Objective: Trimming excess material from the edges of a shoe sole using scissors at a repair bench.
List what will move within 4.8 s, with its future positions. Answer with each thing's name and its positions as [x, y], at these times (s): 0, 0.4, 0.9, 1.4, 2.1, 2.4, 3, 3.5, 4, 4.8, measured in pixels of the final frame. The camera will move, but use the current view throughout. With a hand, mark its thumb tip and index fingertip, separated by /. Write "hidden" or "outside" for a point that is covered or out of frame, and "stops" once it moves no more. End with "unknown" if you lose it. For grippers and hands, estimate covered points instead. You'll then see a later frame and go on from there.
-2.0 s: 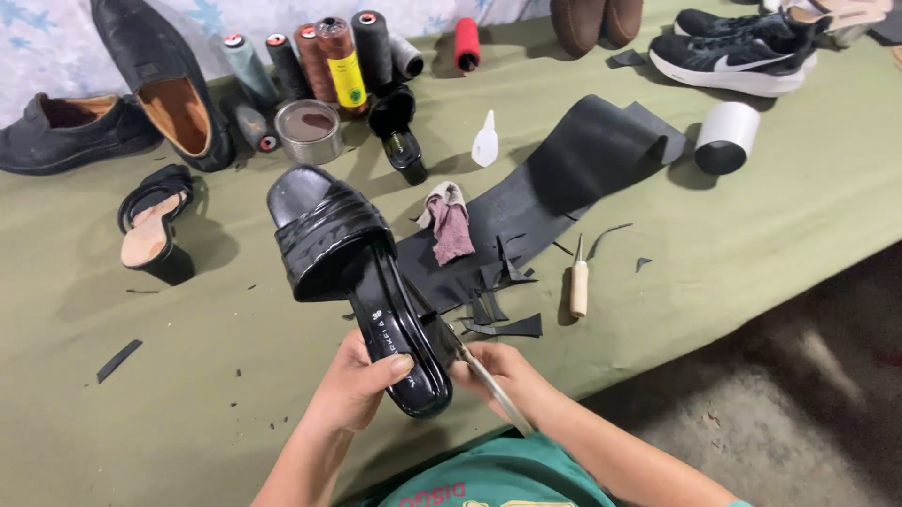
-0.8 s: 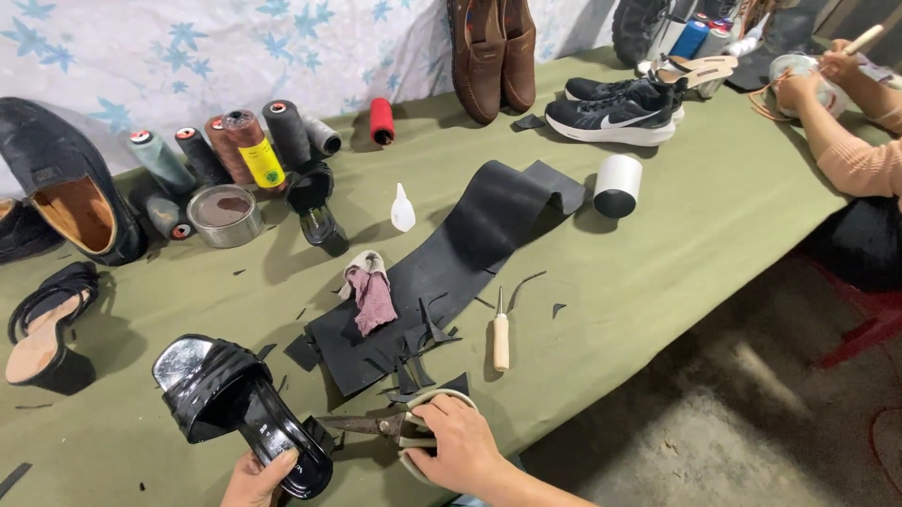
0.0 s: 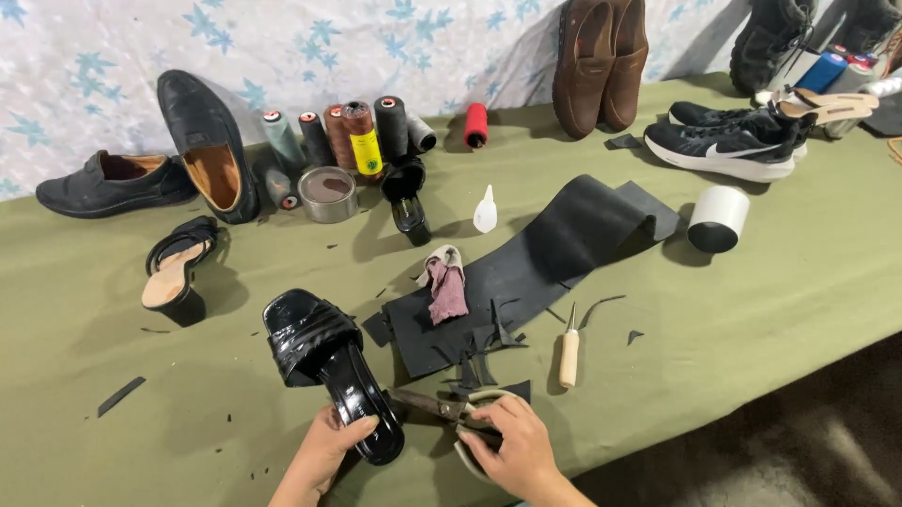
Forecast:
glossy black heeled sandal: [331, 369] [334, 367] [342, 371] [342, 373] [350, 365] [373, 308] [412, 273] [421, 277] [407, 270] [391, 280]
large metal scissors: [462, 414] [455, 446] [443, 443] [363, 380] stops
left hand: [376, 414]/[375, 402] [380, 413]/[376, 399] [387, 424]/[383, 399] [376, 417]/[376, 402] [391, 419]/[376, 383] [375, 389]/[341, 304] [349, 376]/[311, 286] [347, 382]/[300, 288] [341, 376]/[296, 283] [355, 376]/[324, 307]
right hand: [464, 430]/[475, 420] [468, 431]/[478, 421] [476, 430]/[484, 426] [402, 419]/[416, 375] [357, 418]/[350, 410] [361, 393]/[350, 350] [360, 358]/[343, 297] [443, 293]/[388, 278] [412, 293]/[378, 276] [362, 351]/[337, 299]

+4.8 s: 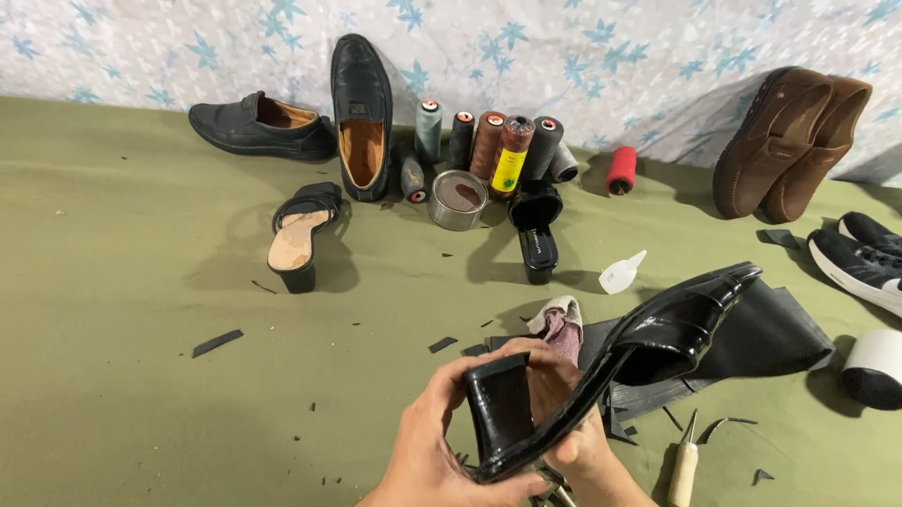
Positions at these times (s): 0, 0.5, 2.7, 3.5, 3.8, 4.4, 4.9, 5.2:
glossy black heeled sandal: [603, 369] [600, 376] [423, 253] [459, 272] [468, 278] [445, 279] [448, 265] [479, 272]
large metal scissors: [554, 489] [554, 489] [536, 475] [491, 440] [491, 432] [482, 430] [506, 433] [518, 429]
left hand: [543, 475]/[496, 359] [534, 496]/[493, 357] [330, 355]/[377, 331] [351, 376]/[395, 343] [356, 382]/[402, 341] [342, 390]/[382, 343] [348, 368]/[396, 332] [382, 359]/[412, 328]
right hand: [567, 455]/[516, 357] [576, 465]/[517, 368] outside/[549, 469] outside/[499, 411] outside/[493, 401] outside/[490, 405] [513, 496]/[476, 438] [526, 501]/[481, 430]

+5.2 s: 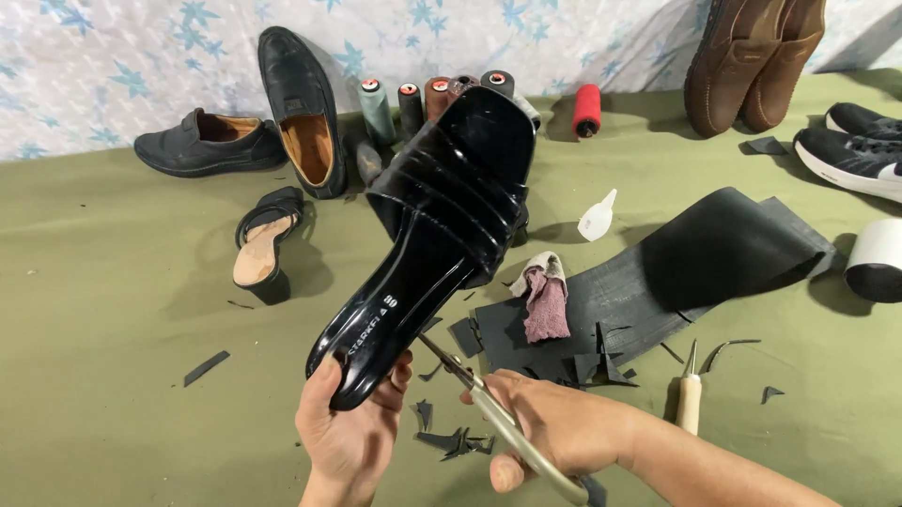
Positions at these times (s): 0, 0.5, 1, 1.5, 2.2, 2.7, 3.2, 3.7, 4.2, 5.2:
glossy black heeled sandal: [426, 251] [437, 245] [447, 246] [466, 260] [494, 304] [518, 293] [495, 259] [483, 247] [480, 245] [452, 259]
large metal scissors: [490, 401] [499, 394] [501, 393] [500, 384] [508, 411] [515, 408] [509, 401] [504, 394] [504, 402] [482, 385]
left hand: [336, 359]/[370, 321] [350, 332]/[376, 310] [359, 332]/[376, 311] [374, 341]/[395, 319] [409, 367]/[428, 336] [406, 363]/[440, 330] [376, 345]/[417, 325] [372, 341]/[411, 321] [368, 345]/[405, 324] [352, 345]/[396, 335]
right hand: [490, 475]/[462, 407] [488, 432]/[500, 427] [474, 401]/[523, 411] [481, 414]/[477, 401] [482, 416]/[501, 425] [529, 440]/[474, 414] [511, 461]/[470, 410] [497, 440]/[488, 420] [468, 398]/[509, 415] [448, 387]/[484, 397]

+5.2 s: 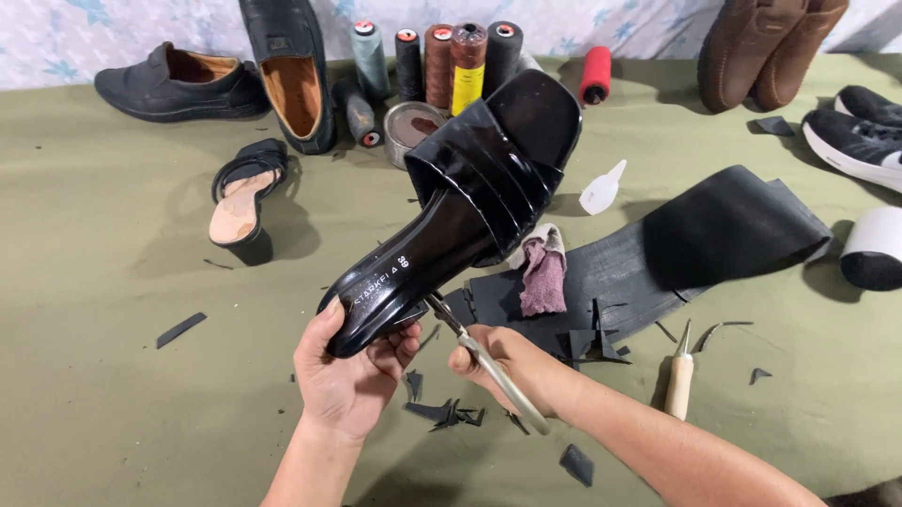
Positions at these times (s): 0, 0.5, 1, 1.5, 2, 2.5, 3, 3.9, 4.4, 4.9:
glossy black heeled sandal: [451, 218] [452, 215] [464, 221] [422, 193] [453, 221] [436, 301] [430, 315] [443, 393] [446, 388] [368, 346]
large metal scissors: [476, 352] [474, 352] [482, 358] [506, 348] [512, 368] [536, 384] [503, 403] [489, 455] stops
left hand: [340, 306]/[387, 298] [335, 311]/[383, 294] [343, 311]/[390, 289] [308, 310]/[382, 291] [323, 375]/[348, 278] [418, 378]/[359, 309] [428, 375]/[376, 306] [492, 443]/[388, 309] [476, 458]/[448, 321] [370, 412]/[363, 295]
right hand: [440, 353]/[476, 364] [470, 379]/[435, 360] [444, 356]/[472, 370] [470, 363]/[488, 379] [513, 401]/[518, 365] [539, 410]/[556, 369] [515, 422]/[523, 385] [445, 411]/[442, 339] [442, 414]/[441, 327] [480, 417]/[486, 362]

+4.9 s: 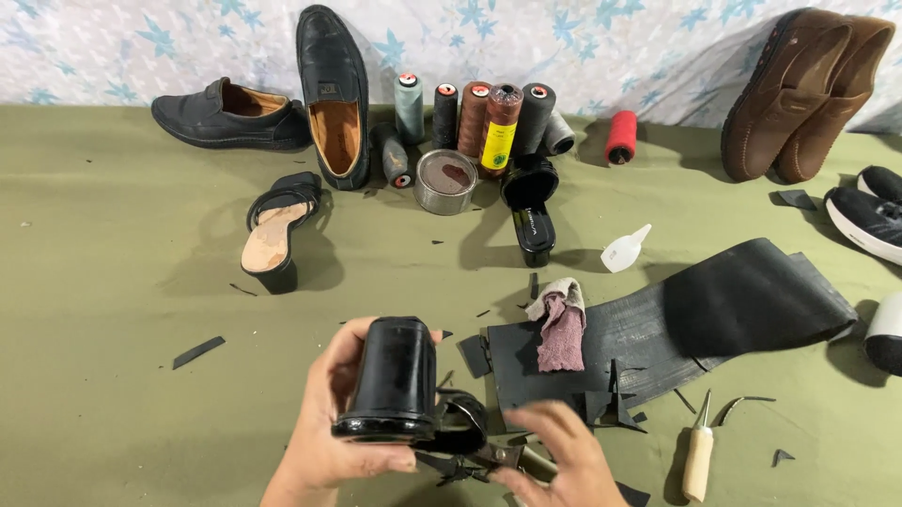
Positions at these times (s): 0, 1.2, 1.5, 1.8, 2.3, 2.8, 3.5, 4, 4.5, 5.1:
glossy black heeled sandal: [406, 394] [394, 377] [428, 410] [424, 416] [425, 421] [424, 427] [433, 437] [436, 442] [445, 441] [406, 365]
large metal scissors: [519, 459] [621, 427] [543, 404] [529, 406] [529, 405] [540, 414] [563, 404] [568, 408] [578, 406] [698, 429]
left hand: [407, 465]/[402, 340] [381, 441]/[412, 327] [413, 471]/[454, 355] [411, 473]/[460, 363] [410, 480]/[468, 380] [390, 480]/[461, 389] [465, 489]/[484, 382] [470, 496]/[488, 386] [471, 490]/[493, 387] [423, 402]/[405, 309]
right hand: [496, 473]/[503, 413] [633, 390]/[590, 388] [537, 497]/[544, 388] [511, 483]/[536, 391] [527, 475]/[542, 393] [552, 455]/[580, 437] [554, 504]/[578, 363] [563, 490]/[590, 393] [567, 472]/[599, 406] [688, 453]/[710, 426]

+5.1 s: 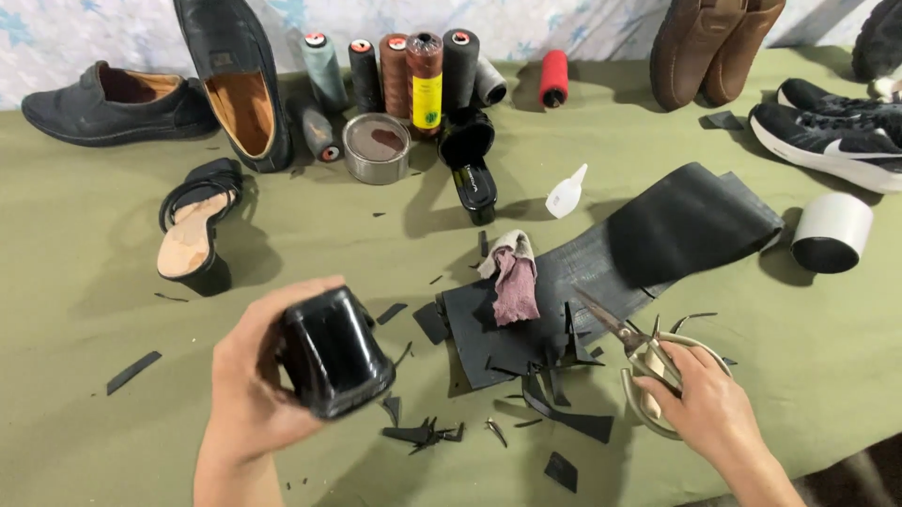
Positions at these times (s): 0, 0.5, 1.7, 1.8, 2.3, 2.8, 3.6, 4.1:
glossy black heeled sandal: [335, 352] [349, 332] [286, 330] [286, 333] [290, 338] [283, 336] [274, 336] [295, 322]
large metal scissors: [648, 355] [625, 357] [641, 361] stops
left hand: [362, 386]/[324, 293] [355, 364]/[392, 359] [313, 358]/[289, 341] [316, 360]/[286, 341] [326, 367]/[314, 337] [327, 358]/[302, 336] [319, 380]/[309, 348] [327, 357]/[304, 343]
right hand: [641, 379]/[659, 351] [611, 369]/[618, 355] [394, 347]/[418, 288] [381, 367]/[406, 301] [397, 380]/[382, 326] [465, 449]/[439, 406] [450, 394]/[457, 325] [560, 376]/[558, 335]

